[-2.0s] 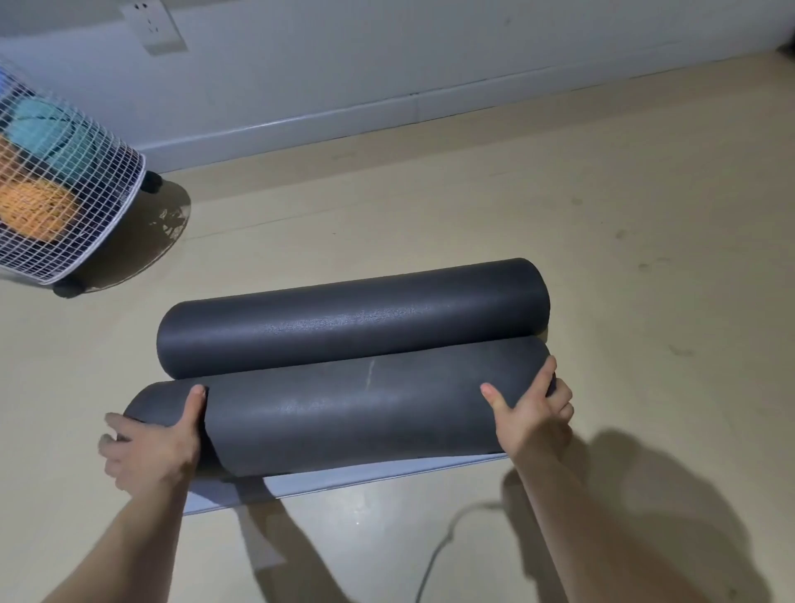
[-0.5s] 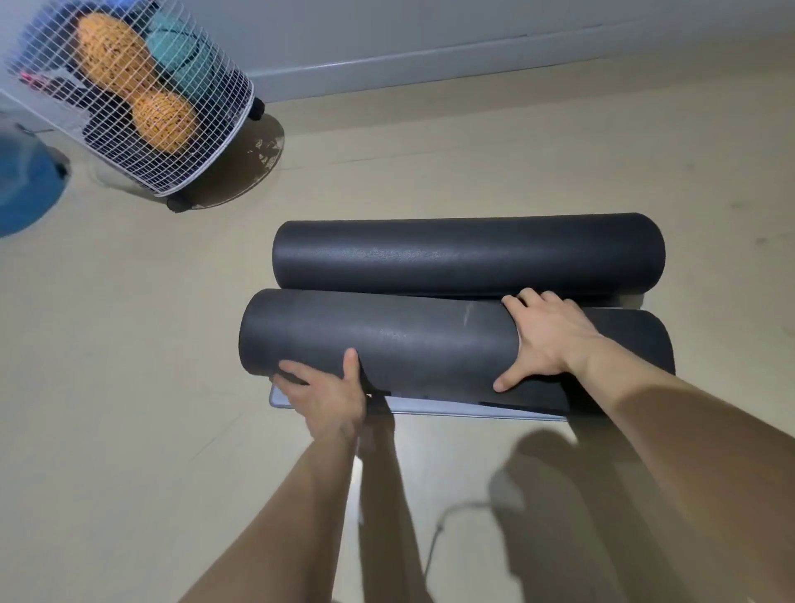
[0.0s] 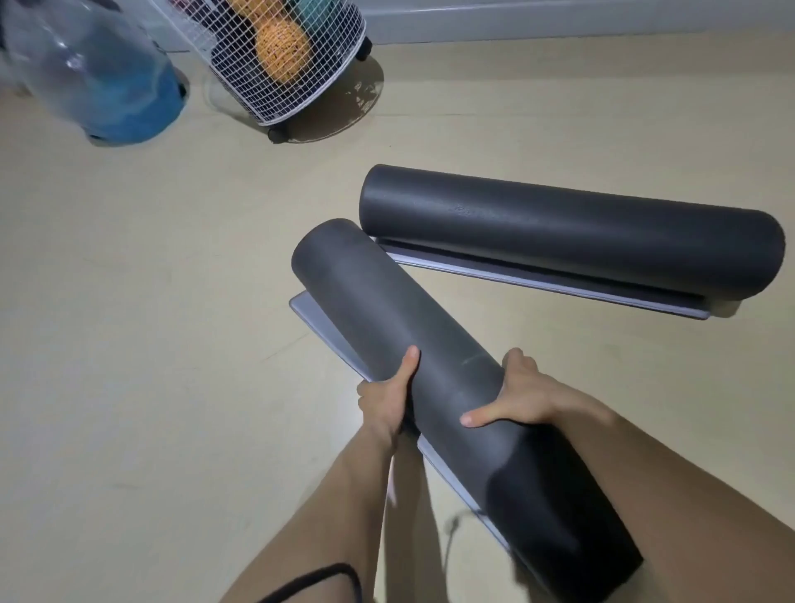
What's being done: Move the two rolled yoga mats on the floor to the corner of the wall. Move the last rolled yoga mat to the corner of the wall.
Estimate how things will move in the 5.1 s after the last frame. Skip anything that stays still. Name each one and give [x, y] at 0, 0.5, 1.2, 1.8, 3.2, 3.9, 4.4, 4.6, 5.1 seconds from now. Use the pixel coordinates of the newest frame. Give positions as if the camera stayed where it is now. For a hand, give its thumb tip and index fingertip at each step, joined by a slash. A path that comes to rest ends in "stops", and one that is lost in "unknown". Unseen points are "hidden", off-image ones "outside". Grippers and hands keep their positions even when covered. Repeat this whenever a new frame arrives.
dark gray rolled yoga mat: [445, 379] [402, 392] hidden hidden outside outside outside outside hidden
left hand: [417, 341]/[395, 380] [392, 357]/[342, 363] unknown
right hand: [461, 425]/[496, 364] [386, 470]/[444, 380] unknown

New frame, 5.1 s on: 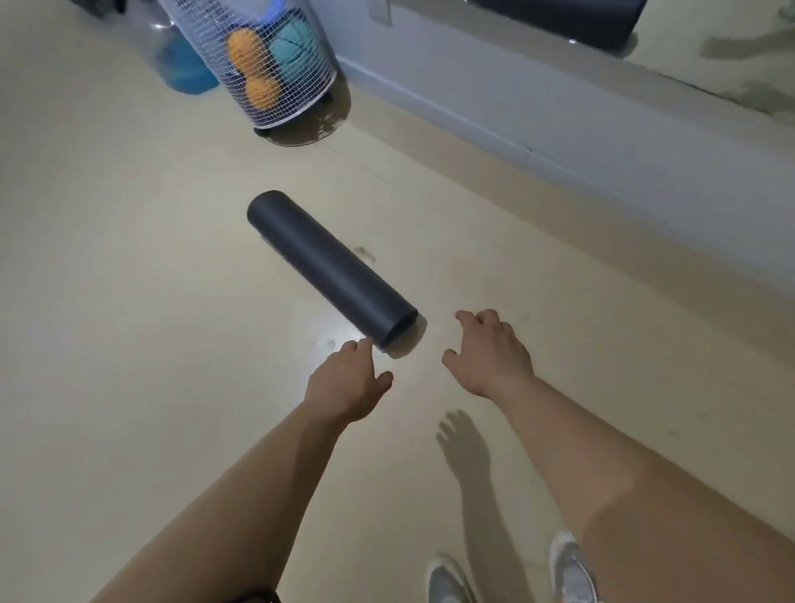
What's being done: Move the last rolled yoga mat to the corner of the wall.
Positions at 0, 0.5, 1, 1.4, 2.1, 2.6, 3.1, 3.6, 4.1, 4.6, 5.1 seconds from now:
black rolled yoga mat: [329, 267] [329, 267] [329, 267] [329, 267] [339, 272] [338, 272] [334, 270] [333, 276] [307, 285] [302, 277] [285, 285]
left hand: [387, 367]/[369, 339] [274, 267]/[265, 256] [270, 217]/[274, 210] [263, 247]/[271, 235] [291, 227]/[277, 210] [279, 222]/[259, 206] [280, 222]/[252, 199] [288, 251]/[272, 251] [284, 259]/[283, 260] [284, 256]/[285, 242] [257, 244]/[275, 226]
right hand: [450, 348]/[461, 315] [337, 279]/[355, 264] [313, 227]/[338, 221] [305, 289]/[335, 289] [370, 299]/[400, 326] [367, 303]/[395, 329] [356, 294]/[381, 300] [294, 284]/[339, 272] [273, 285]/[309, 281] [255, 271]/[296, 269] [209, 265]/[265, 270]

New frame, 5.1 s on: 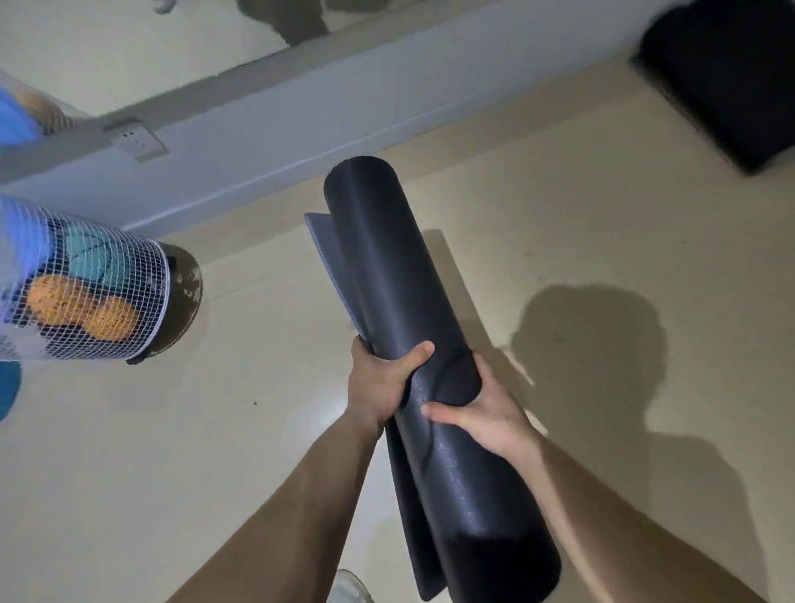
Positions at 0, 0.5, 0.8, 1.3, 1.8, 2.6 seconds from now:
black rolled yoga mat: [429, 373] [752, 217] outside outside [701, 95] [700, 79]
left hand: [432, 346]/[389, 335] [777, 168]/[679, 174] outside/[772, 89] outside/[758, 62] [698, 87]/[675, 91] [708, 92]/[682, 95]
right hand: [422, 413]/[449, 360] [770, 226]/[761, 201] outside outside [705, 102]/[708, 91] [723, 88]/[729, 72]

